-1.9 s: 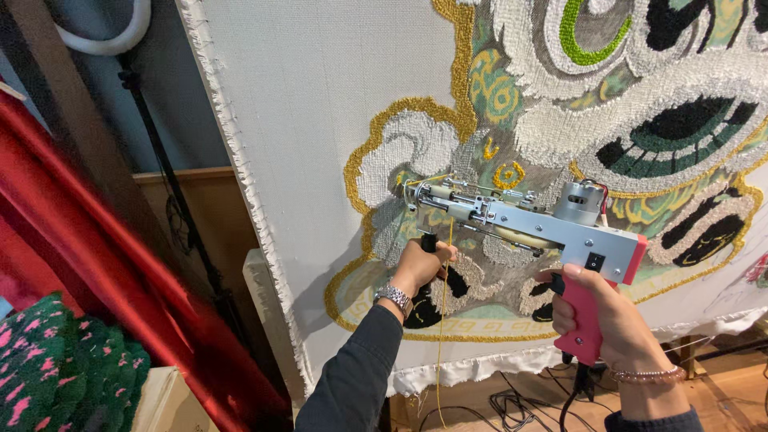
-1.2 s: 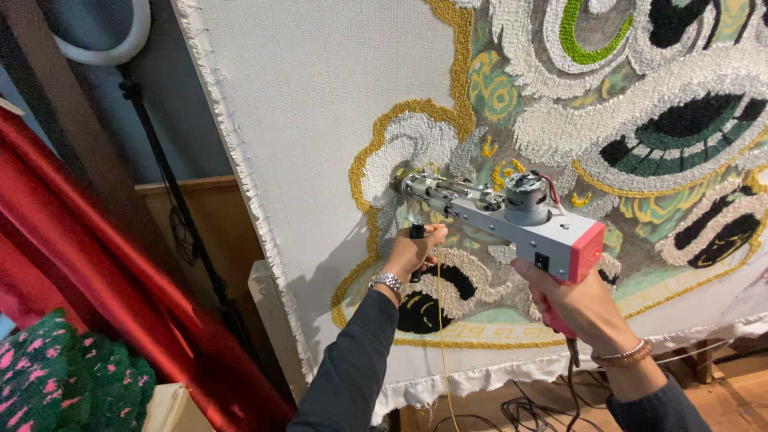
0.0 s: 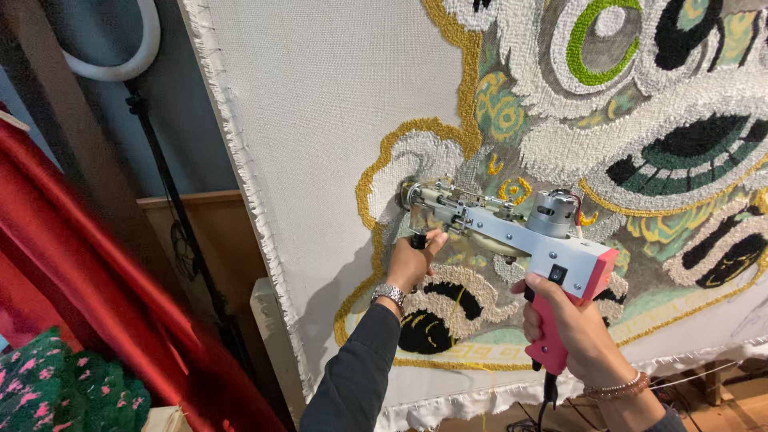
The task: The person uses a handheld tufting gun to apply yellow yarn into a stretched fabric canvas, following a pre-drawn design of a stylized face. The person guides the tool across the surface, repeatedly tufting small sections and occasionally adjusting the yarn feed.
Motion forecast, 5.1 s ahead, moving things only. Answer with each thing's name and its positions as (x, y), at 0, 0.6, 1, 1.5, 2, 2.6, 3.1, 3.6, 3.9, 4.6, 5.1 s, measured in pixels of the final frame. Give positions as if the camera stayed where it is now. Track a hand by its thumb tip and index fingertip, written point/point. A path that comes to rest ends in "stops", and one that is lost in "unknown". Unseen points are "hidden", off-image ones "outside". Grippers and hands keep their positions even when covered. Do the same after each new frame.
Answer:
pink and silver tufting gun: (528, 242) (532, 236) (533, 236) (572, 240) (584, 248) (569, 244) (546, 231) (534, 235) (527, 231) (525, 232) (604, 232)
yellow yarn strand: (462, 312) (455, 309) (454, 319) (473, 320) (482, 322) (463, 324) (466, 322) (467, 325) (512, 297) (440, 307) (490, 323)
left hand: (445, 235)/(441, 234) (438, 235)/(427, 253) (439, 237)/(436, 246) (480, 248)/(476, 240) (480, 256)/(483, 255) (470, 258)/(473, 261) (460, 239)/(457, 247) (452, 229)/(451, 229) (453, 227)/(451, 225) (454, 227)/(452, 222) (489, 248)/(496, 250)
right hand: (531, 280)/(520, 293) (536, 272)/(509, 290) (540, 272)/(512, 291) (607, 285)/(566, 300) (621, 297)/(577, 304) (603, 288)/(566, 300) (555, 275)/(542, 280) (539, 272)/(551, 264) (540, 275)/(548, 255) (549, 276)/(556, 253) (635, 280)/(612, 263)

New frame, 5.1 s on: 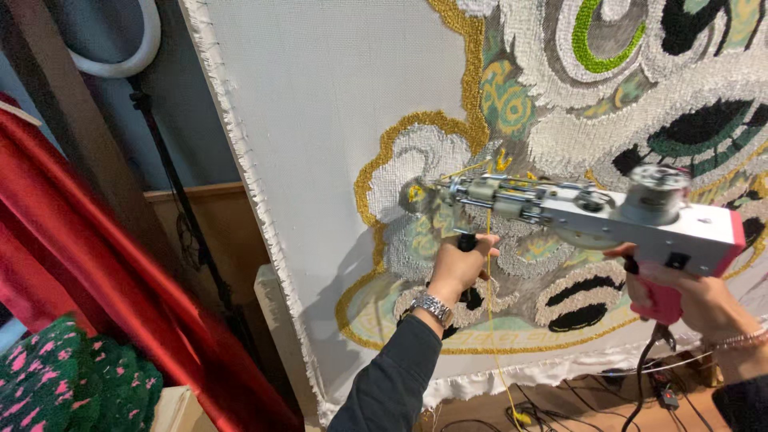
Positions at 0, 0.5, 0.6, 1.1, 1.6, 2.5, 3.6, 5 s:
pink and silver tufting gun: (606, 221) (609, 248) (609, 249) (608, 249) (602, 259) (594, 262) (594, 271) (574, 240)
yellow yarn strand: (491, 312) (503, 305) (510, 311) (513, 314) (506, 320) (506, 319) (504, 326) (473, 326)
left hand: (490, 237)/(497, 239) (428, 206)/(416, 211) (408, 200)/(395, 198) (399, 196)/(394, 188) (399, 201)/(394, 199) (403, 195)/(397, 193) (407, 186)/(397, 179) (475, 257)/(471, 260)
right hand: (637, 269)/(614, 252) (640, 300)/(594, 285) (639, 301)/(591, 287) (638, 301)/(590, 287) (634, 313)/(585, 295) (624, 319)/(578, 302) (625, 326)/(576, 310) (617, 283)/(567, 287)

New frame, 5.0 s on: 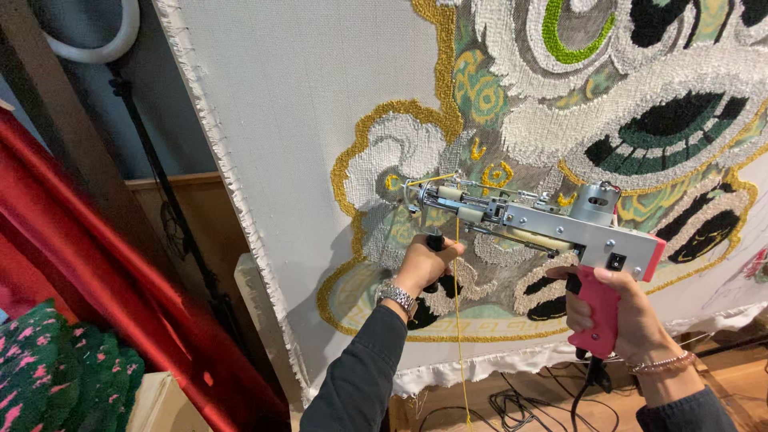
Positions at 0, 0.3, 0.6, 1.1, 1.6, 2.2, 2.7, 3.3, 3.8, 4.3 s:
pink and silver tufting gun: (558, 229) (560, 228) (558, 218) (556, 211) (537, 195) (511, 189) (507, 189) (515, 179) (512, 186) (514, 198)
yellow yarn strand: (458, 314) (456, 311) (461, 309) (458, 304) (456, 299) (454, 288) (487, 266) (465, 278) (446, 275) (476, 286)
left hand: (462, 247)/(459, 250) (463, 247)/(456, 253) (468, 235)/(459, 241) (467, 231)/(455, 240) (452, 213)/(442, 226) (431, 198)/(421, 222) (433, 196)/(426, 222) (440, 194)/(435, 220) (437, 194)/(431, 215) (443, 199)/(434, 213)
right hand: (597, 272)/(550, 276) (600, 271)/(551, 273) (595, 261)/(552, 260) (592, 252)/(550, 254) (552, 232)/(540, 235) (531, 232)/(533, 202) (542, 236)/(541, 196) (580, 203)/(557, 162) (575, 186)/(544, 152) (578, 178)/(539, 148)

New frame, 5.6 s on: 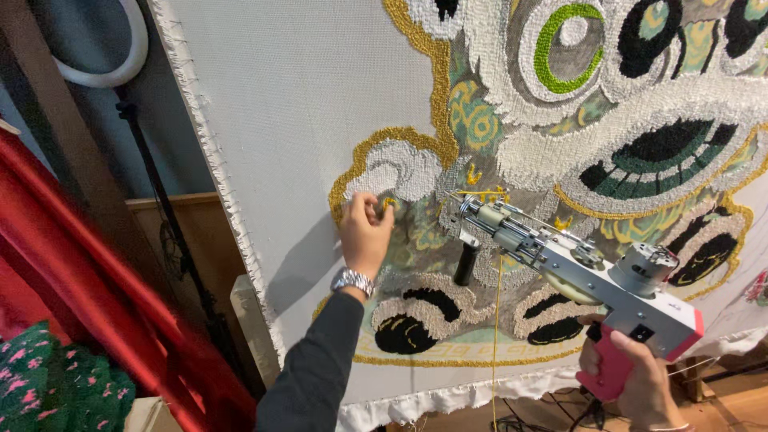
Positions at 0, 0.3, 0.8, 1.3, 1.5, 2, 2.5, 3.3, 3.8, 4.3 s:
pink and silver tufting gun: (588, 282) (576, 286) (575, 289) (574, 295) (572, 296) (572, 294) (559, 289) (540, 277) (529, 272) (526, 263)
yellow yarn strand: (497, 330) (501, 330) (499, 334) (499, 339) (497, 341) (498, 340) (485, 350) (447, 347) (445, 342) (441, 338)
left hand: (395, 206)/(380, 206) (385, 196)/(369, 196) (387, 193)/(371, 191) (387, 202)/(370, 191) (383, 196)/(368, 192) (385, 195)/(368, 192) (427, 244)/(420, 241) (448, 280)/(443, 287) (444, 271)/(442, 278) (439, 264)/(439, 268)
right hand: (616, 336)/(587, 323) (605, 346)/(571, 330) (600, 356)/(566, 337) (598, 360)/(563, 341) (597, 360)/(560, 342) (598, 362)/(562, 346) (591, 348)/(551, 339) (579, 324)/(541, 333) (565, 315)/(537, 321) (560, 305)/(531, 315)

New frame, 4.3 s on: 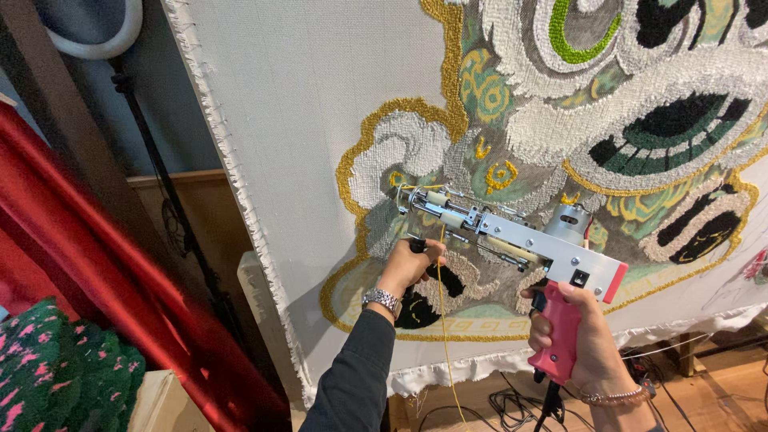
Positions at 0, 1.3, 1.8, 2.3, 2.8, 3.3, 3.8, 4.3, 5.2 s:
pink and silver tufting gun: (530, 244) (499, 234) (500, 233) (537, 239) (556, 258) (565, 259) (559, 258) (557, 257) (547, 244)
yellow yarn strand: (443, 318) (452, 306) (487, 286) (483, 303) (475, 316) (499, 319) (486, 320) (484, 321) (476, 321)
left hand: (442, 245)/(441, 249) (436, 219)/(435, 223) (435, 218)/(433, 220) (455, 233)/(455, 234) (471, 247)/(471, 252) (399, 201)/(384, 185) (385, 191)/(382, 188) (395, 200)/(390, 200) (454, 254)/(440, 237)
right hand: (565, 286)/(535, 296) (506, 271)/(512, 286) (509, 273)/(502, 278) (560, 284)/(539, 281) (588, 310)/(551, 300) (598, 314)/(554, 302) (597, 312)/(550, 304) (596, 308)/(550, 303) (590, 292)/(542, 293)

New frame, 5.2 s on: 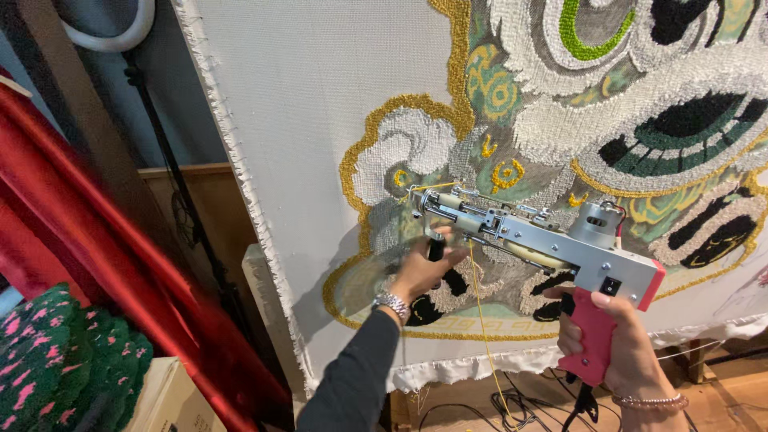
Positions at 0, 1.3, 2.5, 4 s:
pink and silver tufting gun: (556, 246) (544, 235) (509, 232) (510, 234)
yellow yarn strand: (481, 322) (473, 323) (463, 283) (468, 272)
left hand: (460, 254)/(447, 236) (463, 238)/(462, 244) (407, 224)/(396, 232) (426, 221)/(408, 238)
right hand: (598, 296)/(549, 295) (581, 279)/(541, 286) (507, 262)/(482, 277) (507, 274)/(491, 288)

